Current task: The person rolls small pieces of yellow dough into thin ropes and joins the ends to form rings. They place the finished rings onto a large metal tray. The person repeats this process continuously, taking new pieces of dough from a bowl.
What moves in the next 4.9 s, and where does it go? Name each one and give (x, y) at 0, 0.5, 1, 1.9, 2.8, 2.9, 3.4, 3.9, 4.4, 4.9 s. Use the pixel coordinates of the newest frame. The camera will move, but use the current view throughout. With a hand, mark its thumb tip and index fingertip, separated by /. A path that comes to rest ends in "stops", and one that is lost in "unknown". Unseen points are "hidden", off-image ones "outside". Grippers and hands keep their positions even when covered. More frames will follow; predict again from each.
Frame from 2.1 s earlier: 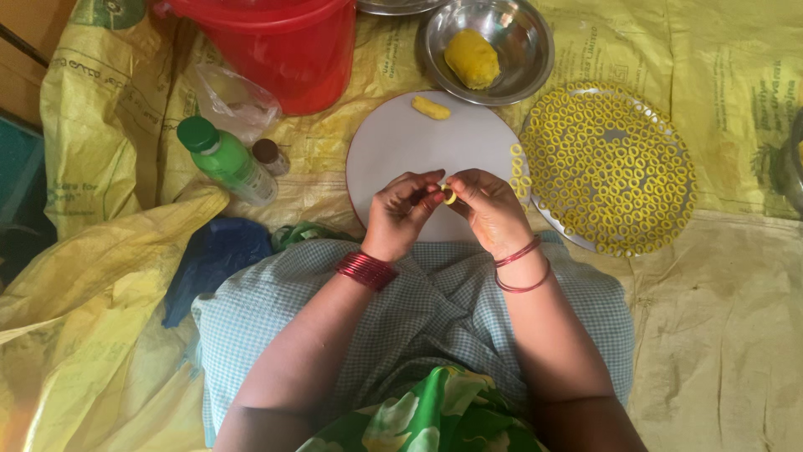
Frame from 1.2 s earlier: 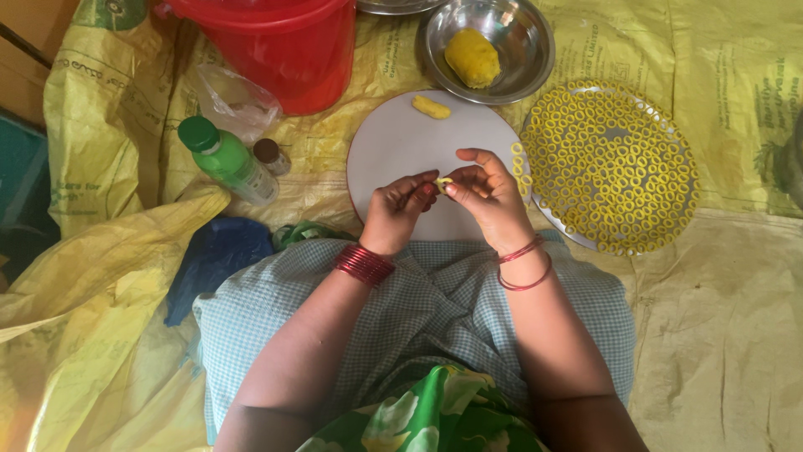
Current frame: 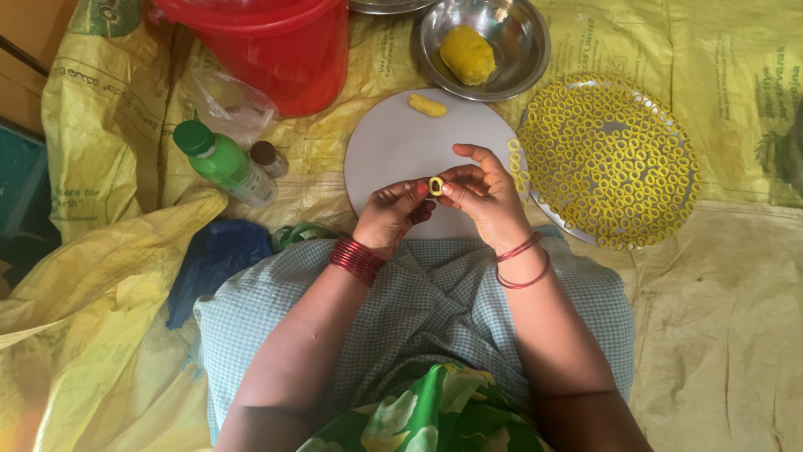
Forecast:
small yellow dough ring: (435, 186) (432, 187) (441, 187) (522, 179) hidden hidden hidden hidden hidden hidden
small yellow dough piece: hidden hidden hidden (483, 202) (483, 202) (480, 197) (399, 213) (419, 210) stops
left hand: (420, 187)/(431, 186) (417, 186)/(427, 186) (425, 188)/(434, 187) (404, 178)/(413, 178) (406, 181)/(417, 180) (402, 178)/(418, 179) (337, 167)/(415, 143) (368, 172)/(422, 159) (353, 205)/(364, 156) (370, 181)/(434, 172)
right hand: (448, 185)/(455, 151) (455, 176)/(452, 156) (450, 187)/(458, 155) (520, 195)/(533, 174) (489, 203)/(483, 197) (482, 197)/(478, 191) (412, 192)/(412, 181) (399, 174)/(417, 121) (373, 204)/(380, 151) (393, 190)/(404, 145)

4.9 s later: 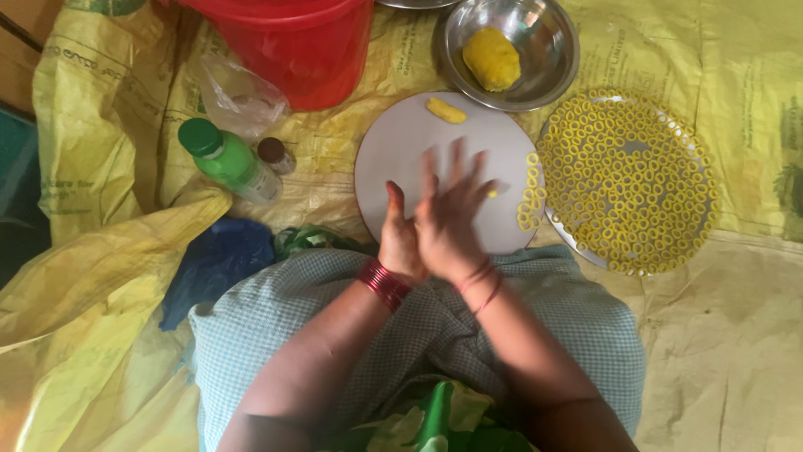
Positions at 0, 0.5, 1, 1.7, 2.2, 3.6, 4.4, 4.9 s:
small yellow dough piece: (434, 226) (431, 225) (444, 230) (464, 238) hidden hidden (405, 220) (455, 222)
left hand: (390, 193)/(454, 186) (392, 190)/(456, 183) (384, 197)/(418, 168) (401, 186)/(489, 189) (397, 186)/(453, 169) (393, 192)/(462, 170) (365, 194)/(435, 161) (377, 187)/(469, 170)
right hand: (417, 207)/(430, 160) (432, 187)/(451, 141) (410, 215)/(417, 167) (485, 173)/(508, 135) (418, 213)/(425, 170) (419, 191)/(469, 174) (407, 219)/(421, 163) (525, 166)/(538, 111)

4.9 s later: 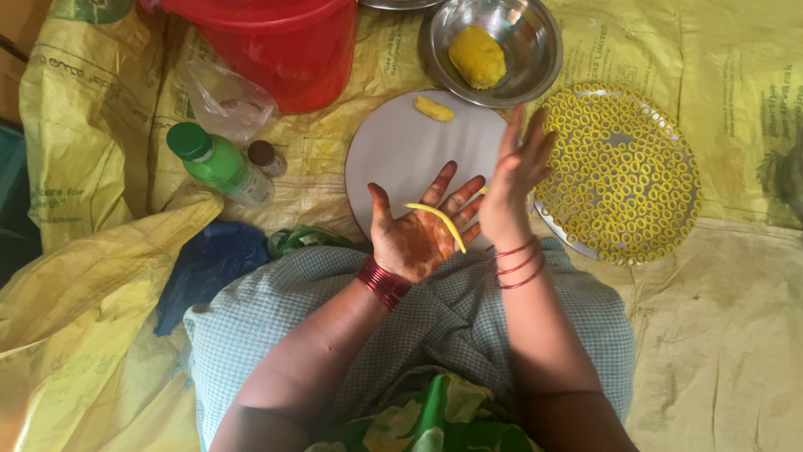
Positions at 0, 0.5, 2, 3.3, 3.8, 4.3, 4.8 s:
small yellow dough piece: (443, 218) hidden (444, 196) (412, 187) (418, 182) (427, 183) (432, 192)
left hand: (364, 186)/(456, 167) (372, 202)/(404, 159) (403, 179)/(403, 149) (395, 173)/(401, 168) (399, 174)/(405, 172) (414, 186)/(418, 176) (426, 202)/(430, 186)
right hand: (508, 160)/(520, 107) (380, 213)/(392, 156) (449, 200)/(433, 185) (443, 200)/(436, 179) (432, 192)/(433, 182) (438, 191)/(436, 175) (441, 196)/(438, 188)

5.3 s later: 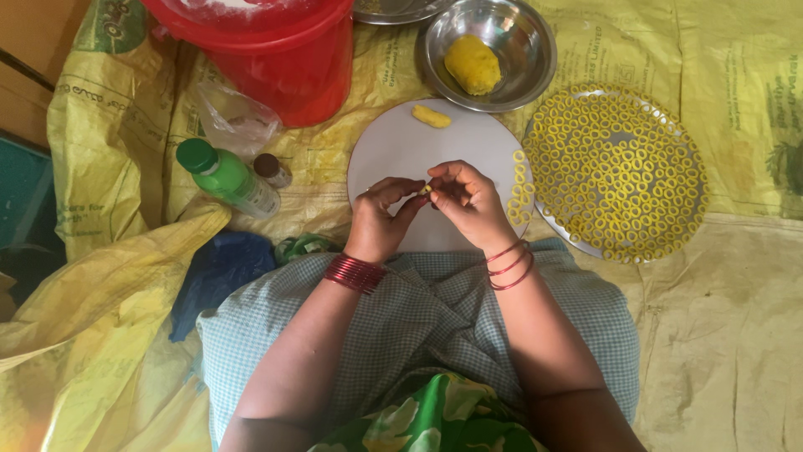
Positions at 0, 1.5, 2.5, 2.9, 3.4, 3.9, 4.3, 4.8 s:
small yellow dough piece: (427, 190) (426, 193) (428, 189) (579, 122) (522, 175) hidden hidden hidden
short thin yellow dough strand: hidden hidden hidden (484, 219) (484, 219) (484, 219) (483, 221) (438, 201)
left hand: (422, 200)/(422, 185) (414, 195)/(419, 193) (403, 186)/(418, 183) (401, 182)/(416, 182) (385, 183)/(377, 166) (386, 186)/(380, 170) (390, 185)/(386, 170) (377, 170)/(418, 171)
right hand: (434, 194)/(430, 176) (436, 193)/(437, 163) (436, 195)/(439, 163) (581, 130)/(602, 103) (524, 182)/(525, 170) (532, 182)/(526, 176) (490, 216)/(494, 212) (447, 201)/(445, 197)

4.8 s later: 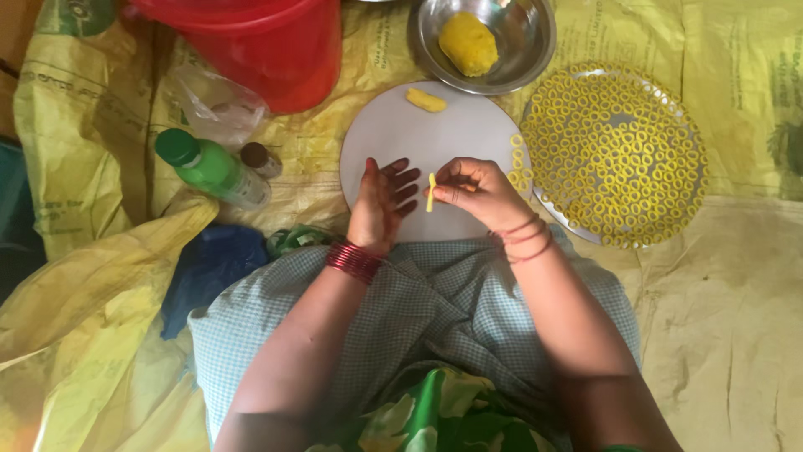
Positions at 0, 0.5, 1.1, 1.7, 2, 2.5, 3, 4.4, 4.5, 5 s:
short thin yellow dough strand: (430, 192) (391, 223) (413, 231) (415, 233) (416, 235) (406, 228) (417, 241) (418, 182) (420, 184) (421, 197)
left hand: (366, 161)/(409, 159) (313, 175)/(399, 135) (353, 184)/(429, 164) (356, 182)/(431, 165) (348, 184)/(441, 164) (354, 184)/(434, 167) (355, 181)/(452, 174) (405, 181)/(404, 157) (410, 185)/(402, 159) (415, 199)/(414, 187)
right hand: (440, 192)/(437, 188) (399, 207)/(406, 198) (404, 175)/(416, 130) (388, 195)/(395, 151) (450, 157)/(466, 113) (401, 178)/(412, 131) (442, 159)/(448, 132) (442, 164)/(437, 160) (440, 167)/(435, 163) (447, 164)/(426, 184)

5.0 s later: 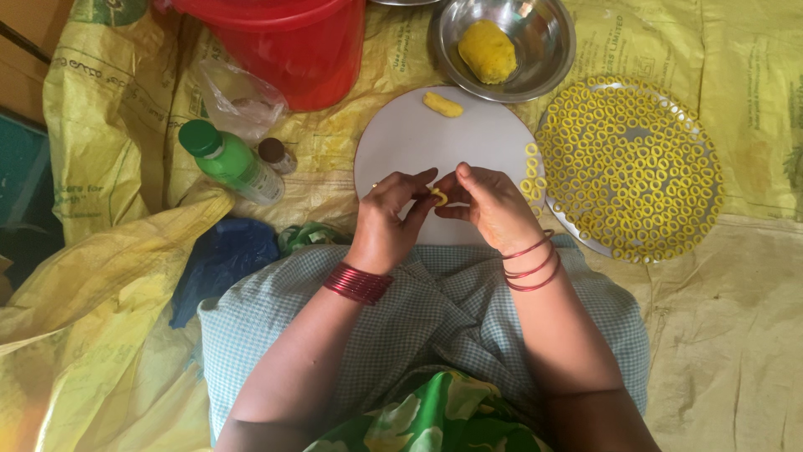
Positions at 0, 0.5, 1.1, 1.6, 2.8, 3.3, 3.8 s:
short thin yellow dough strand: (439, 197) (435, 195) (436, 189) (432, 191) (426, 194) (427, 191) (432, 181)
left hand: (432, 199)/(433, 187) (428, 197)/(426, 186) (423, 194)/(424, 186) (426, 196)/(424, 191) (418, 196)/(424, 193) (409, 188)/(426, 188) (403, 177)/(422, 180)
right hand: (466, 166)/(443, 186) (446, 197)/(440, 177) (443, 197)/(446, 163) (438, 203)/(438, 165) (449, 188)/(444, 162) (434, 197)/(427, 172) (444, 182)/(440, 166)

